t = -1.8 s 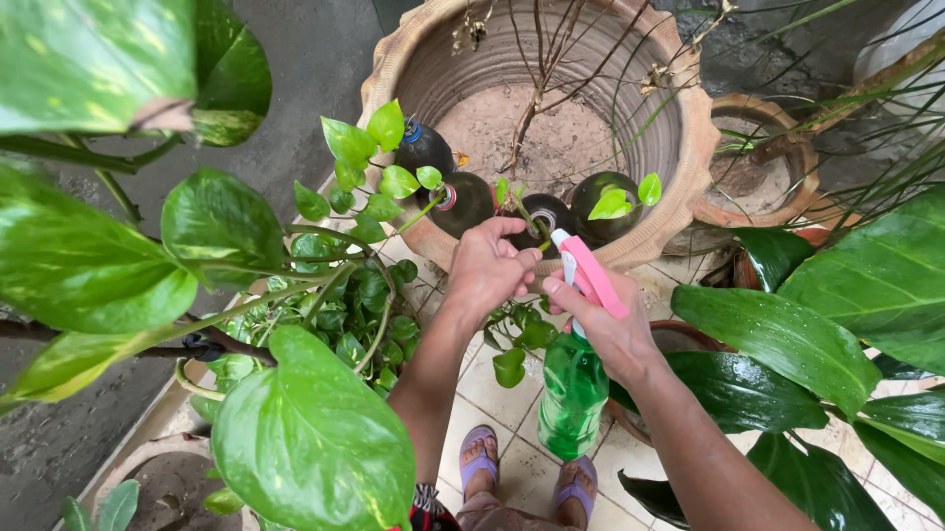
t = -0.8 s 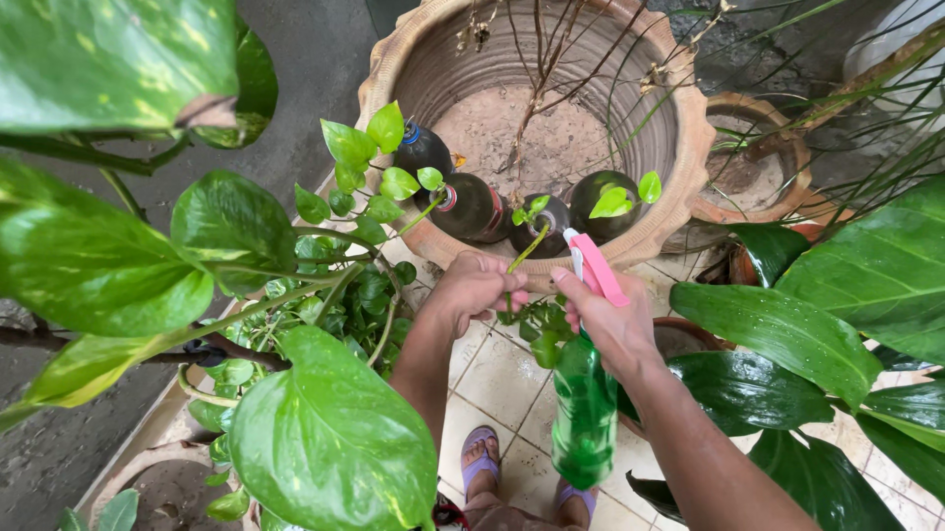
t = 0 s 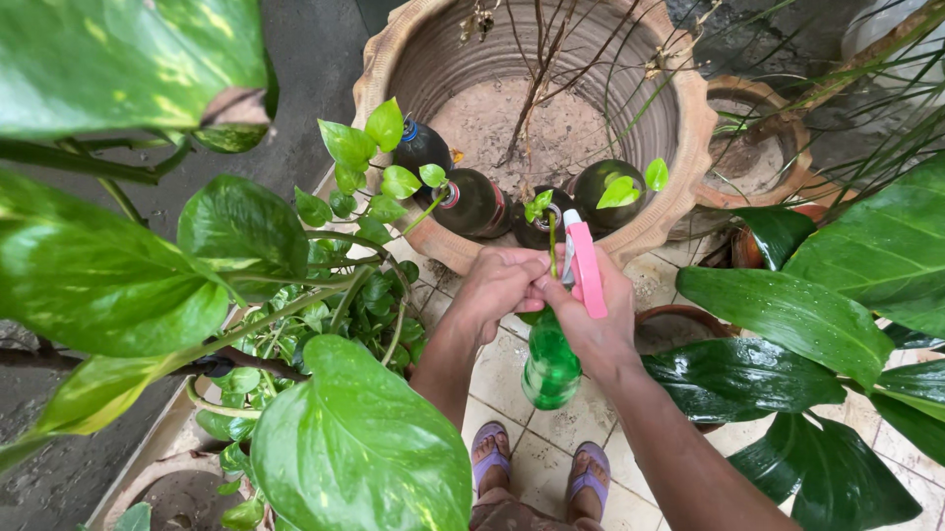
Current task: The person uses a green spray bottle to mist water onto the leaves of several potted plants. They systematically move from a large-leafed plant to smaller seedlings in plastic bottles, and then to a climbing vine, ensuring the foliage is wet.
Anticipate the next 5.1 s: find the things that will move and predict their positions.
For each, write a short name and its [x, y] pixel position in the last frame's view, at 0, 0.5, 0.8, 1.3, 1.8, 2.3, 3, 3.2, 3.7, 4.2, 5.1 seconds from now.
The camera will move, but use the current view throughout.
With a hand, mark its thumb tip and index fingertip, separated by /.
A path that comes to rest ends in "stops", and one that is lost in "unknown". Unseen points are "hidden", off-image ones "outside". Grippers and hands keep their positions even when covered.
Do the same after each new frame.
green spray bottle with pink trigger head: [558, 336] [574, 330] [569, 334] [570, 320] [584, 323] [611, 401] [618, 473] [620, 481] [605, 456] [614, 511] outside
long trailing pothos cutting: [554, 265] [568, 261] [559, 264] [540, 281] [529, 289] [530, 305] [498, 270] [498, 270] [498, 270] [505, 336] [536, 293]
left hand: [543, 263]/[555, 265] [554, 224]/[540, 202] [544, 224]/[529, 221] [542, 231]/[535, 224] [553, 230]/[533, 227] [560, 240]/[558, 257] [500, 329]/[486, 299] [518, 347]/[484, 311] [542, 294]/[523, 284] [526, 344]/[520, 334] [571, 304]/[563, 287]
right hand: [539, 279]/[558, 252] [569, 271]/[585, 239] [559, 273]/[575, 234] [568, 248]/[577, 227] [566, 251]/[585, 243] [573, 328]/[588, 331] [575, 404]/[587, 408] [576, 426]/[584, 411] [578, 419]/[585, 405] [577, 462]/[588, 456] outside/[731, 495]

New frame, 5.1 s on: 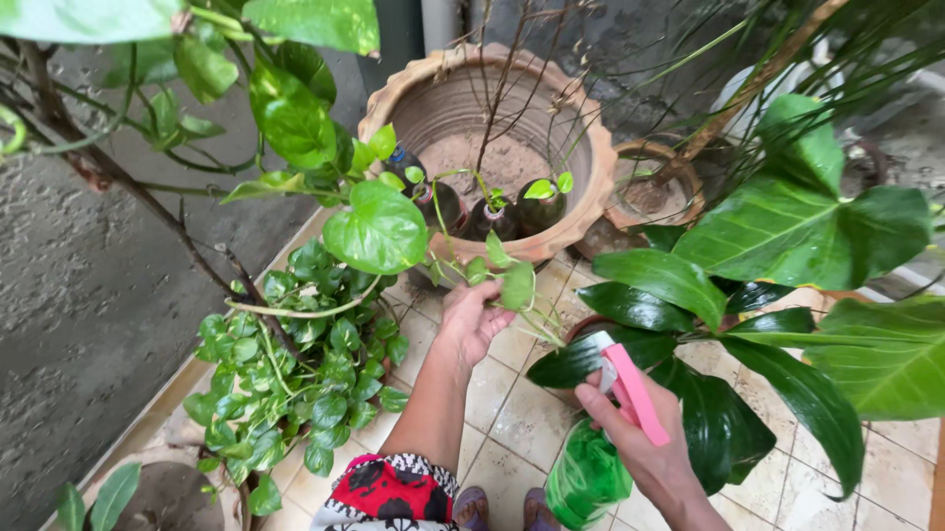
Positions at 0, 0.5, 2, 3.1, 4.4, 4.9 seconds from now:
green spray bottle with pink trigger head: [594, 454] [637, 415] [635, 271] [627, 306] [546, 334] [562, 316]
long trailing pothos cutting: [472, 270] [508, 239] [509, 260] [507, 261] [509, 245] [528, 237]
left hand: [497, 277]/[495, 272] [545, 245]/[512, 234] [559, 230]/[514, 259] [550, 245]/[542, 239] [461, 261]/[463, 260] [523, 216]/[523, 215]
right hand: [584, 390]/[587, 378] [617, 314]/[617, 336] [617, 223]/[621, 231] [599, 231]/[602, 247] [493, 287]/[498, 277] [552, 237]/[552, 254]

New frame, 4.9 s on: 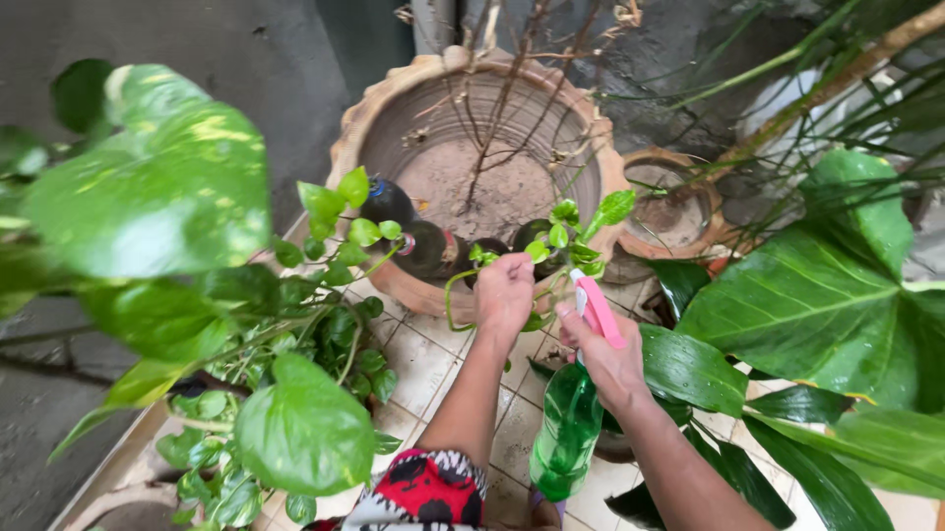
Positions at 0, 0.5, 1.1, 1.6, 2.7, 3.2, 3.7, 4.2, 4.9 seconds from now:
green spray bottle with pink trigger head: [571, 406] [604, 372] [586, 311] [517, 311] [496, 350] [499, 344] [507, 350] [497, 346] [485, 330]
long trailing pothos cutting: [534, 302] [519, 296] [516, 251] stops
left hand: [529, 262]/[529, 258] [586, 234]/[584, 224] [530, 201]/[530, 187] [397, 257]/[401, 253] [325, 227]/[348, 224] [363, 223]/[369, 216] [397, 276]/[397, 271] [351, 267]/[349, 265] [348, 236]/[356, 237]
right hand: [563, 308]/[562, 323] [611, 267]/[610, 289] [551, 234]/[547, 233] [427, 257]/[444, 266] [417, 299]/[444, 296] [425, 284]/[442, 280] [426, 295]/[448, 294] [413, 301]/[446, 303] [404, 283]/[398, 275]

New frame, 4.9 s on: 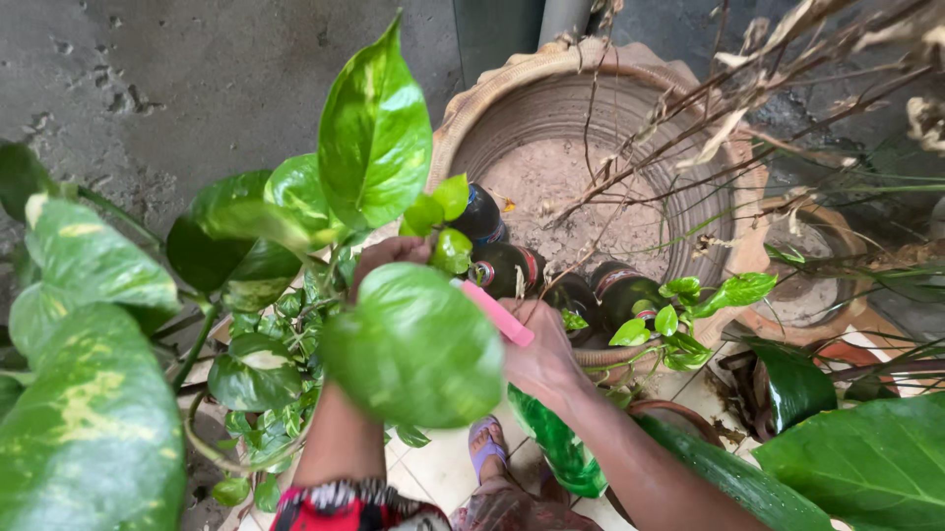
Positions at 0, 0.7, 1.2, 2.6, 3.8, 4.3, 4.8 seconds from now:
green spray bottle with pink trigger head: [546, 419] [474, 459] [503, 421] [536, 394] [523, 375] [518, 391] [522, 384]
left hand: [419, 248]/[427, 250] [381, 422]/[378, 408] [473, 433]/[480, 432] [398, 236]/[404, 224] [386, 241]/[390, 241] [369, 252]/[400, 252] [435, 218]/[432, 212]
right hand: [469, 335]/[465, 323] [477, 352]/[470, 351] [441, 316]/[453, 307] [434, 325]/[446, 310] [493, 261]/[504, 277] [453, 327]/[467, 314] [463, 313]/[485, 312]

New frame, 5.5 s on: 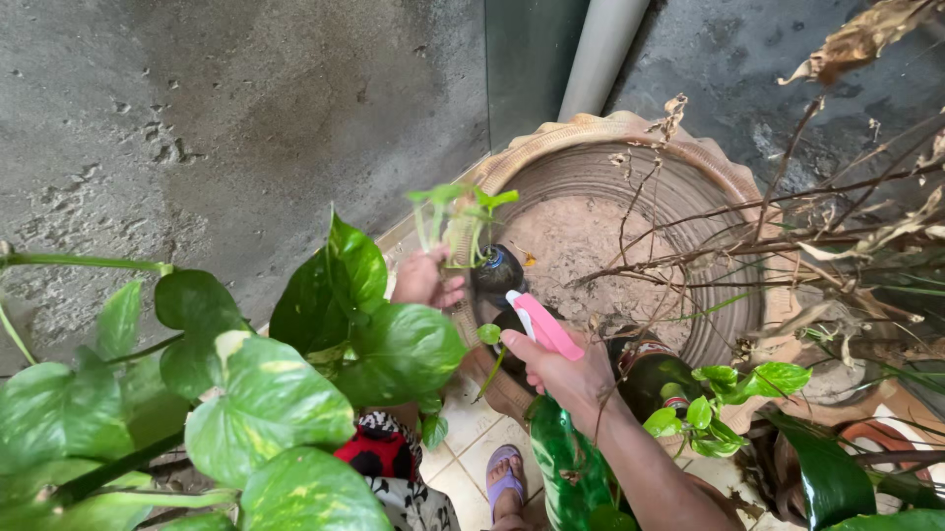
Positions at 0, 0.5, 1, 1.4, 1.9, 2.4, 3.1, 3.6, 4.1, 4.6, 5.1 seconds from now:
green spray bottle with pink trigger head: [563, 440] [550, 429] [534, 427] [534, 435] [531, 474] outside outside outside outside outside outside
left hand: [440, 248]/[446, 251] [397, 244]/[412, 251] [474, 244]/[480, 248] [479, 268]/[485, 272] [468, 263]/[458, 247] [471, 399]/[479, 367] [455, 384]/[452, 348] [465, 400]/[456, 373] [427, 420]/[342, 369] [351, 338]/[327, 276] [367, 365]/[333, 315]
right hand: [506, 335]/[521, 345] [510, 321]/[518, 315] [487, 326]/[496, 330] [476, 341]/[490, 344] [479, 380]/[484, 365] [562, 517]/[555, 445] outside outside outside outside outside/[526, 528]

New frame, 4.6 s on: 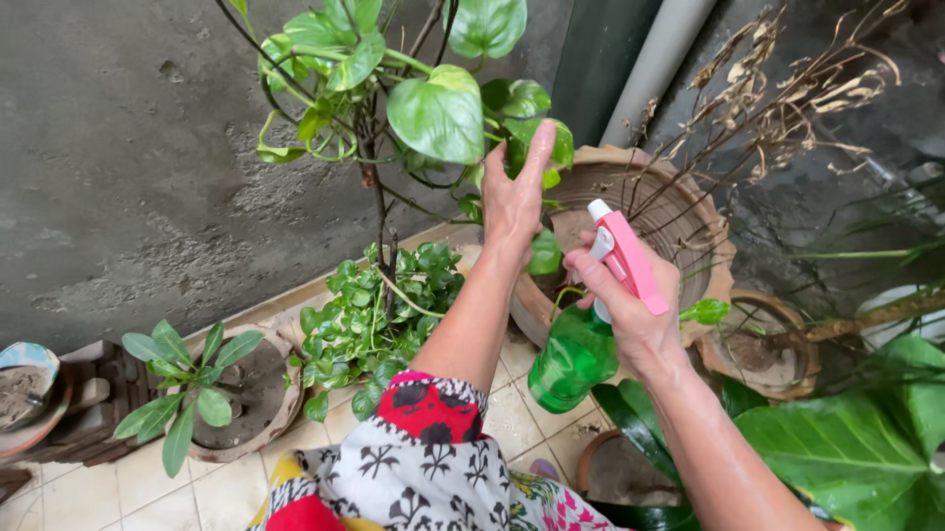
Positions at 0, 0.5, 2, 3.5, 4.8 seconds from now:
green spray bottle with pink trigger head: [580, 336] [619, 303] [597, 294] [534, 362] [572, 459]
left hand: [545, 135]/[503, 146] [525, 174]/[498, 168] [534, 146]/[513, 131] [498, 207]/[509, 208] [539, 269]/[537, 246]
right hand: [582, 261]/[585, 236] [600, 235]/[598, 214] [603, 229]/[622, 184] [540, 287]/[559, 264] [570, 378]/[586, 343]

